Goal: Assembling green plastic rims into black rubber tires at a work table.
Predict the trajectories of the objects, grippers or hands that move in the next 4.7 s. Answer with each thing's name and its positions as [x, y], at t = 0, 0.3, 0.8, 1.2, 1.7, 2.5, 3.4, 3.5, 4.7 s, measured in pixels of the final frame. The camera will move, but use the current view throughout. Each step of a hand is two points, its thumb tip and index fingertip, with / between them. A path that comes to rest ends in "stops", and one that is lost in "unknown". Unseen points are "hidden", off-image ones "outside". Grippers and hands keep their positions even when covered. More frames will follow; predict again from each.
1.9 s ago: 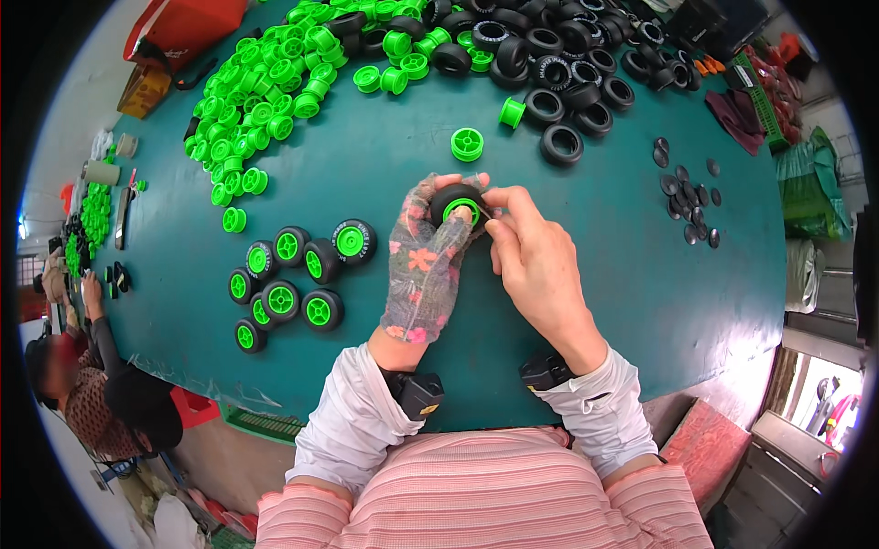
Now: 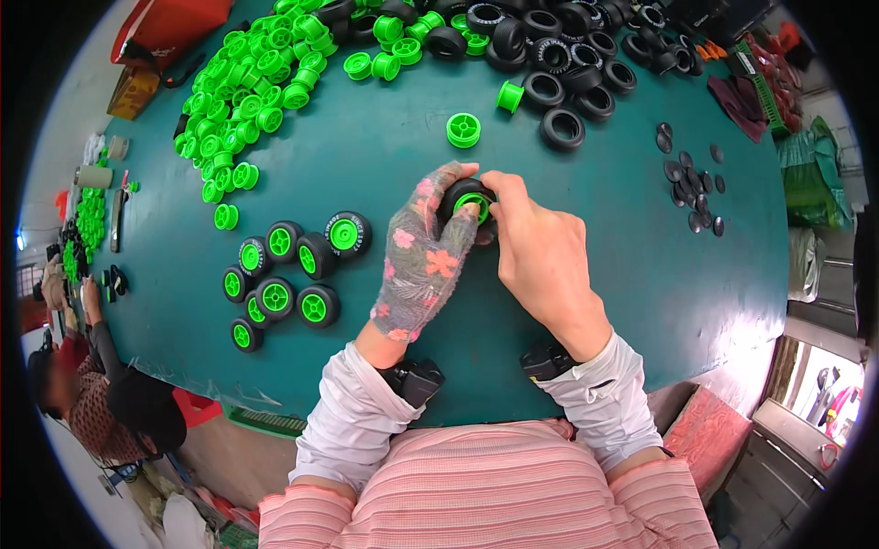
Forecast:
right hand: [505, 225]/[497, 186] [498, 230]/[496, 189] [503, 226]/[500, 182] [485, 237]/[475, 191] [490, 210]/[490, 183] [496, 209]/[493, 180] [500, 209]/[498, 182] [501, 211]/[498, 184] [497, 219]/[497, 181]

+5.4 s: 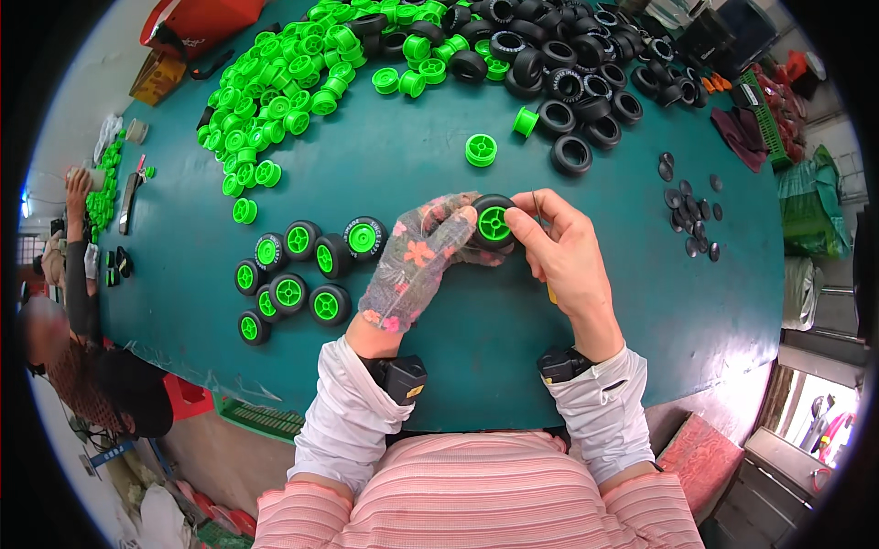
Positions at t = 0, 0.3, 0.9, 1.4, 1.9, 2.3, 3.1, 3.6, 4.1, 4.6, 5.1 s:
metal pick with yellow handle: [545, 264] [543, 261] [537, 256] [537, 263] [534, 247] [546, 250] [538, 235] [530, 236] [551, 243] hidden hidden
left hand: [472, 209]/[489, 201] [496, 231]/[487, 187] [509, 241]/[494, 183] [475, 209]/[483, 193] [480, 217]/[487, 188] [497, 231]/[484, 179] [487, 228]/[480, 198] [471, 213]/[478, 197] [485, 228]/[487, 192] [491, 246]/[494, 205] [481, 228]/[482, 203]
right hand: [507, 212]/[508, 215] [510, 208]/[512, 215] [509, 210]/[501, 219] [511, 207]/[502, 218] [503, 212]/[504, 220] [517, 203]/[506, 216] [497, 218]/[510, 220] [487, 223]/[501, 215] [523, 199]/[518, 204] [516, 207]/[515, 208] [507, 211]/[509, 205]

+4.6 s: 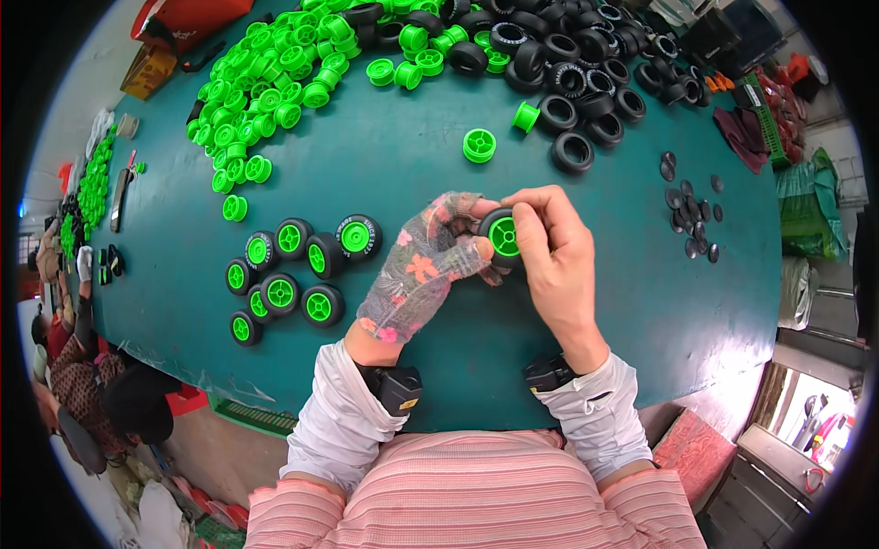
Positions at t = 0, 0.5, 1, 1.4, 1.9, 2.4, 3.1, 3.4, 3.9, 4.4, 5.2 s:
black toy wheel with green rim: [505, 235] [501, 224] [498, 227] [501, 215] [490, 212] [497, 213] [492, 226] [490, 227] [500, 226] [512, 232] [510, 250]
metal pick with yellow handle: hidden hidden hidden [553, 244] [549, 247] [549, 242] [544, 240] [541, 241] [550, 245] [549, 255] [547, 271]
left hand: [489, 247]/[491, 204] [479, 228]/[479, 201] [473, 217]/[478, 201] [472, 217]/[478, 191] [475, 214]/[478, 192] [484, 221]/[481, 197] [483, 227]/[479, 200] [478, 219]/[474, 198] [472, 220]/[483, 204] [489, 237]/[497, 201] [534, 300]/[519, 205]
right hand: [515, 207]/[514, 208] [505, 211]/[507, 204] [512, 208]/[509, 210] [528, 202]/[515, 199] [519, 210]/[508, 194] [518, 210]/[510, 195] [503, 220]/[507, 207] [500, 225]/[506, 208] [524, 202]/[509, 203] [526, 203]/[519, 197] [529, 205]/[509, 187]

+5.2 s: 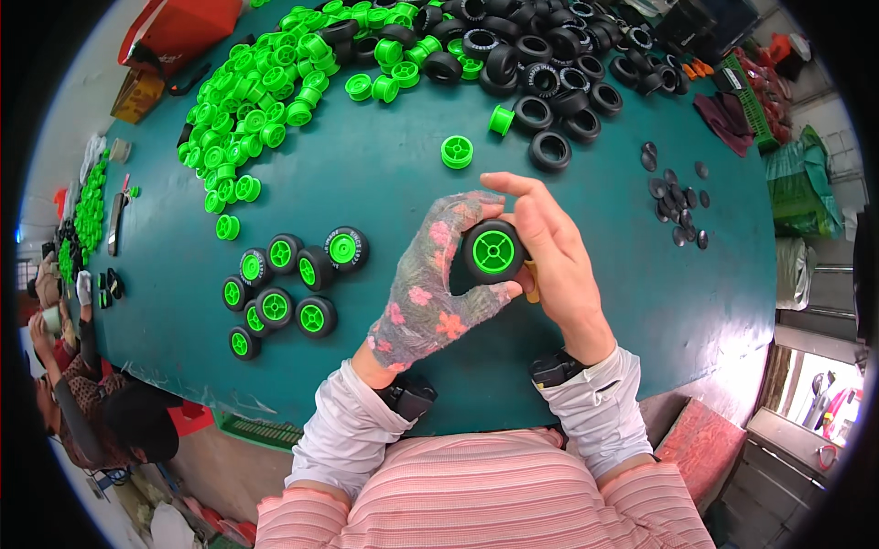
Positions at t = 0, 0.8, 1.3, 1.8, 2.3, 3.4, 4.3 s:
black toy wheel with green rim: [493, 251] [482, 253] [479, 250] [487, 254] [472, 242] [477, 235] [476, 218]
metal pick with yellow handle: [532, 269] [527, 271] [526, 267] [530, 258] [534, 248] [522, 264] [521, 248]
left hand: [520, 298]/[499, 206] [518, 301]/[490, 210] [520, 299]/[485, 209] [520, 295]/[488, 212] [514, 283]/[472, 203] [501, 259]/[477, 196] [467, 230]/[461, 206]
right hand: [508, 205]/[490, 189] [498, 209]/[483, 181] [500, 217]/[482, 184] [501, 215]/[488, 183] [502, 214]/[492, 199] [480, 233]/[477, 241] [469, 237]/[479, 215]

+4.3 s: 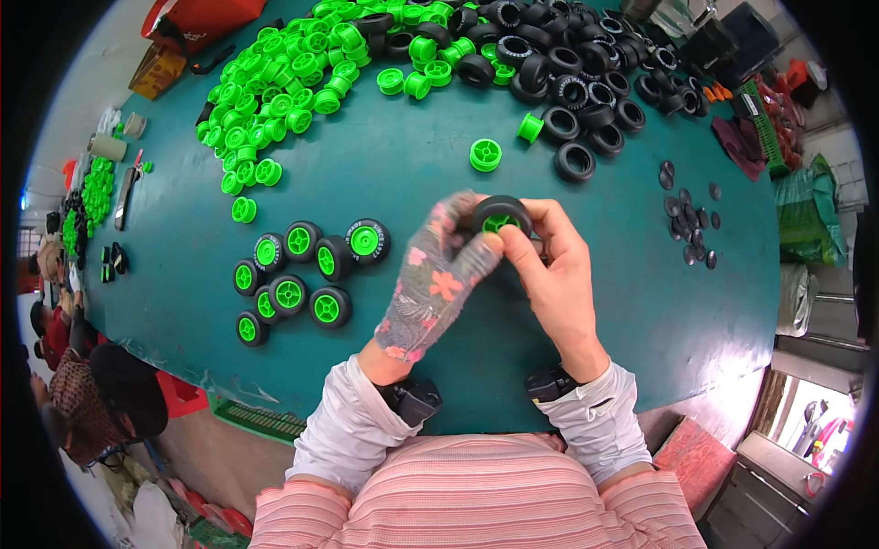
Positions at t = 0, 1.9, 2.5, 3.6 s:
left hand: [492, 232]/[487, 208] [492, 234]/[498, 223] [498, 241]/[496, 204] [513, 266]/[488, 187]
right hand: [493, 239]/[503, 218] [518, 222]/[510, 215] [509, 235]/[511, 213] [531, 217]/[520, 202]

